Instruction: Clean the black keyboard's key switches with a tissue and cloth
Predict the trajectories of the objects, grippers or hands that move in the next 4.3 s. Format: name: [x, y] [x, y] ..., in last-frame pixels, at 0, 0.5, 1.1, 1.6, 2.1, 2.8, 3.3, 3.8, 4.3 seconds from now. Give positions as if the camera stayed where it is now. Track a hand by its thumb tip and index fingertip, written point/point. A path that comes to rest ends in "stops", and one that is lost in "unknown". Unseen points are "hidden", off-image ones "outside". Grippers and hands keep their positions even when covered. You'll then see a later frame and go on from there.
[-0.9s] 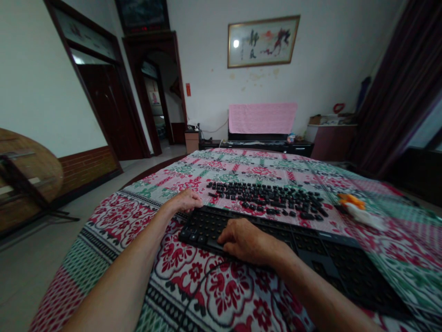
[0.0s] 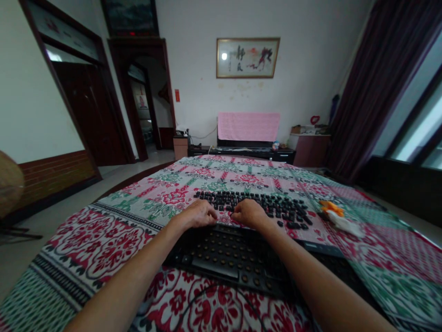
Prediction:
small black keycap: [233, 214] [231, 215] [242, 249] [243, 247] [263, 218] [239, 252] [237, 259] stops
left hand: [214, 222]/[217, 221] [214, 223]/[216, 224] [221, 227]/[224, 224] [222, 225]/[228, 226] [222, 222]/[226, 224] [217, 217]/[221, 218] stops
right hand: [234, 214]/[236, 216] [234, 216]/[234, 216] [249, 252]/[245, 252] [252, 252]/[247, 253] [270, 220]/[264, 218] [248, 253]/[243, 252] [245, 263]/[244, 263] [245, 263]/[244, 266] [247, 262]/[248, 269]

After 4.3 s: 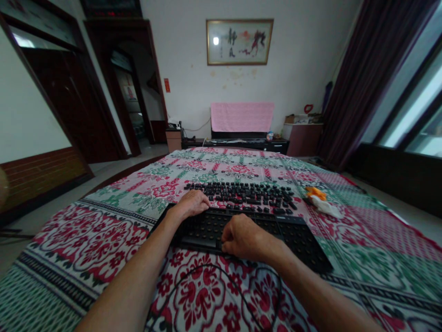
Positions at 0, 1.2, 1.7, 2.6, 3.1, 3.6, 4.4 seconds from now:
small black keycap: hidden [229, 206] [232, 214] [234, 249] stops
right hand: [230, 246]/[232, 253] [231, 207]/[229, 205] [237, 218]/[235, 218] [241, 255]/[237, 248] stops

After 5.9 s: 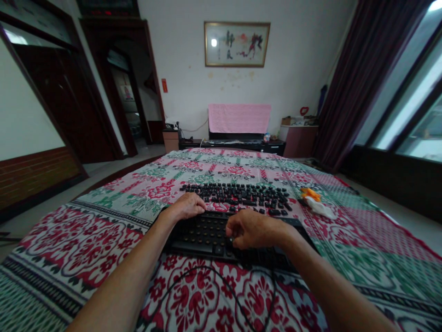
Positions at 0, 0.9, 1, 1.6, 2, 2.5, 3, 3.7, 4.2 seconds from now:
right hand: [240, 244]/[231, 239] [240, 247]/[228, 242] [240, 248]/[228, 242] [242, 250]/[233, 245] [241, 251]/[231, 245] [243, 247]/[228, 248] [242, 245]/[228, 245] [240, 248]/[226, 250] [243, 248]/[235, 243]

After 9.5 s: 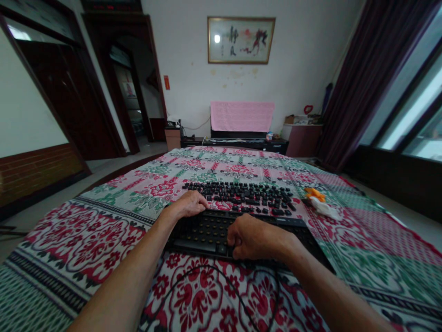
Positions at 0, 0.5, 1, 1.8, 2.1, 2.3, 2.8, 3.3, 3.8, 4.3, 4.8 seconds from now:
small black keycap: hidden hidden hidden hidden hidden hidden hidden [235, 207] [235, 205] [243, 228] [244, 252]
left hand: [202, 208]/[208, 209] [203, 208]/[209, 209] [202, 208]/[209, 209] [196, 206]/[203, 206] [194, 207]/[199, 207] [194, 207]/[199, 207] [201, 206]/[205, 208] [202, 208]/[209, 211] stops
right hand: [240, 254]/[233, 248] [241, 249]/[233, 247] [239, 248]/[234, 251] [260, 220]/[257, 225] [244, 250]/[239, 247] [240, 251]/[237, 252] [252, 215]/[247, 217] [240, 209]/[236, 208] [241, 209]/[238, 208] [253, 231]/[243, 228] [253, 259]/[244, 250]

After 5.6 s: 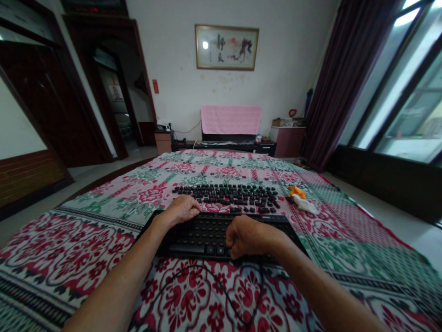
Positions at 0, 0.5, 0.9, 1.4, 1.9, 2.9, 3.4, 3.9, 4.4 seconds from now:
small black keycap: hidden hidden hidden [231, 210] [232, 214] [239, 250] stops
right hand: [238, 257]/[232, 251] [239, 242]/[238, 245] [241, 208]/[235, 208] [237, 211]/[232, 209] [237, 220]/[233, 217] [248, 255]/[240, 248] [246, 259]/[239, 249] [246, 257]/[239, 249] [245, 250]/[243, 256]

